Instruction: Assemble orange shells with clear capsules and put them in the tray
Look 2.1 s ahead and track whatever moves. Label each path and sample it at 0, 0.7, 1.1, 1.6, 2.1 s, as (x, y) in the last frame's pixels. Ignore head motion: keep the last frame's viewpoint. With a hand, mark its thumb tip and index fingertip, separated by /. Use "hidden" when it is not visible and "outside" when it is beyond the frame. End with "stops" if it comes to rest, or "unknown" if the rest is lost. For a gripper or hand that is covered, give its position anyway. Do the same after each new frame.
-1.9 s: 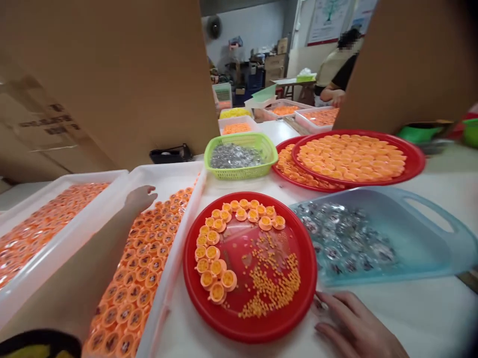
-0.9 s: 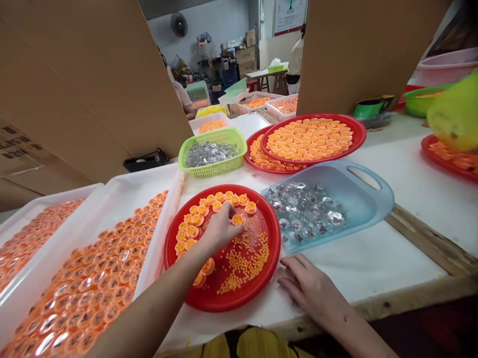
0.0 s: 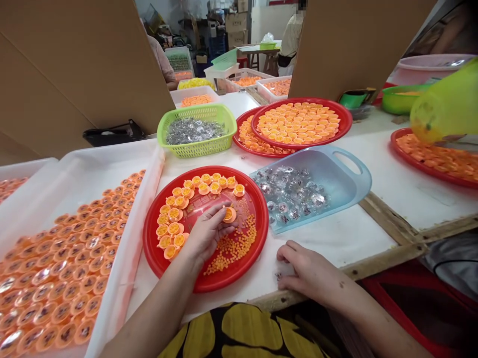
orange shell: (229, 214) (229, 214) (236, 218) (240, 220) (245, 225)
clear capsule: (284, 271) (281, 250) (265, 241) (238, 217) (244, 224)
left hand: (226, 208)/(229, 203) (225, 210)/(227, 207) (231, 213)/(231, 212) (233, 213)/(240, 210) (241, 219)/(242, 219)
right hand: (286, 275)/(284, 269) (284, 253)/(281, 255) (269, 240)/(263, 240) (241, 215)/(238, 211) (247, 232)/(244, 225)

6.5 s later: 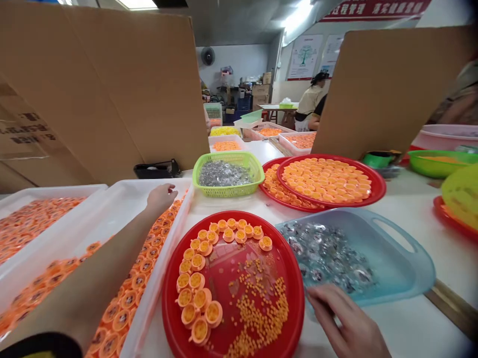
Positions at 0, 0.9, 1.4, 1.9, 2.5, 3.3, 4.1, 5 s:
orange shell: (265, 243) (253, 268) (250, 267) (255, 274) (255, 270) (269, 283) stops
clear capsule: hidden hidden hidden (334, 265) (258, 250) (267, 288) stops
left hand: (178, 192)/(177, 189) (268, 275)/(264, 263) (255, 265)/(257, 258) (251, 269)/(260, 270) (251, 272)/(255, 266) (266, 287)/(270, 274) (267, 294)/(268, 273) (273, 300)/(273, 292)

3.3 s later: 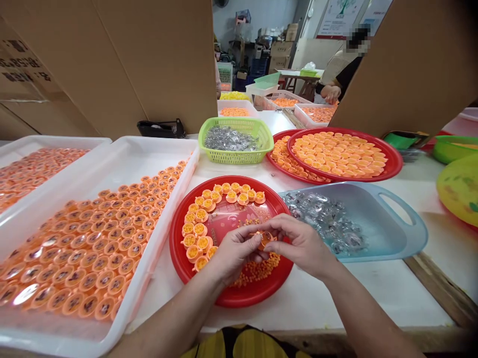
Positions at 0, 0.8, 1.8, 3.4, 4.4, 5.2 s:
orange shell: (213, 254) (213, 254) (213, 254) (213, 254) (222, 258) (255, 242)
left hand: (265, 236)/(270, 228) (266, 240)/(268, 227) (270, 247)/(270, 242) (104, 186)/(99, 190) (214, 258)/(216, 252) (251, 249)/(251, 238)
right hand: (267, 242)/(257, 230) (272, 244)/(267, 231) unknown

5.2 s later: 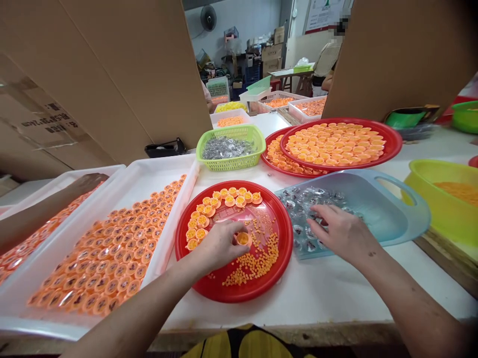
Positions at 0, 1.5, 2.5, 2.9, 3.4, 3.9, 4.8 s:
clear capsule: (314, 218) (266, 237) (252, 239) (252, 238) (253, 241) stops
left hand: (247, 247)/(247, 238) (245, 240)/(245, 232) (250, 249)/(259, 231) (252, 248)/(259, 230) (248, 248)/(257, 238) (247, 250)/(259, 240) (257, 248)/(255, 239)
right hand: (312, 218)/(310, 210) (270, 244)/(264, 233) (257, 244)/(249, 233) (257, 244)/(247, 236) (257, 245)/(250, 236) (257, 248)/(252, 238) (257, 249)/(252, 238)

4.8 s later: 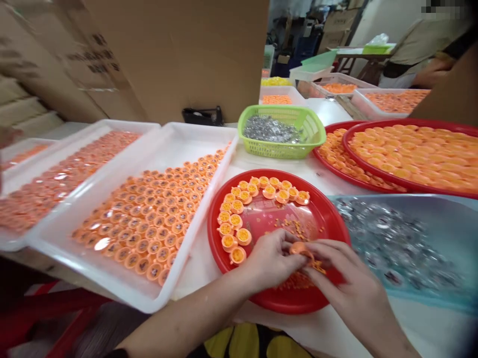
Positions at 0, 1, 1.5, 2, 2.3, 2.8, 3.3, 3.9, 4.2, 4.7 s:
orange shell: (302, 252) (158, 152) hidden hidden hidden hidden hidden hidden hidden hidden
orange shell: (243, 237) (243, 237) (243, 237) (243, 237) (243, 237) (244, 236) (272, 236) (277, 230) (289, 235) (316, 253)
clear capsule: (304, 251) (157, 150) hidden hidden hidden hidden hidden hidden hidden hidden
clear capsule: hidden hidden hidden hidden hidden hidden (385, 258) (372, 257) (369, 260) (337, 258)
left hand: (308, 259)/(303, 246) (168, 152)/(164, 152) (163, 163)/(160, 164) (172, 153)/(170, 149) (235, 224)/(243, 215) (244, 245)/(245, 230) (267, 243)/(269, 239) (284, 239)/(282, 226) (301, 245)/(290, 232) (326, 258)/(320, 247)

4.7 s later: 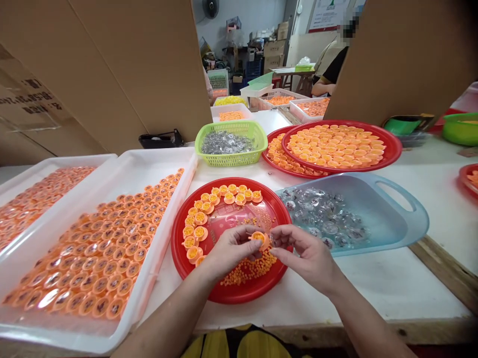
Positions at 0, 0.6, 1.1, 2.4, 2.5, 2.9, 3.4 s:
clear capsule: (273, 241) (257, 239) stops
left hand: (264, 242)/(264, 235) (253, 233)/(262, 234) (255, 236)/(259, 231) stops
right hand: (274, 248)/(272, 235) (260, 244)/(252, 235) (262, 246)/(259, 237) (259, 245)/(256, 238) (259, 244)/(259, 239) (266, 245)/(258, 234) (265, 244)/(256, 236)

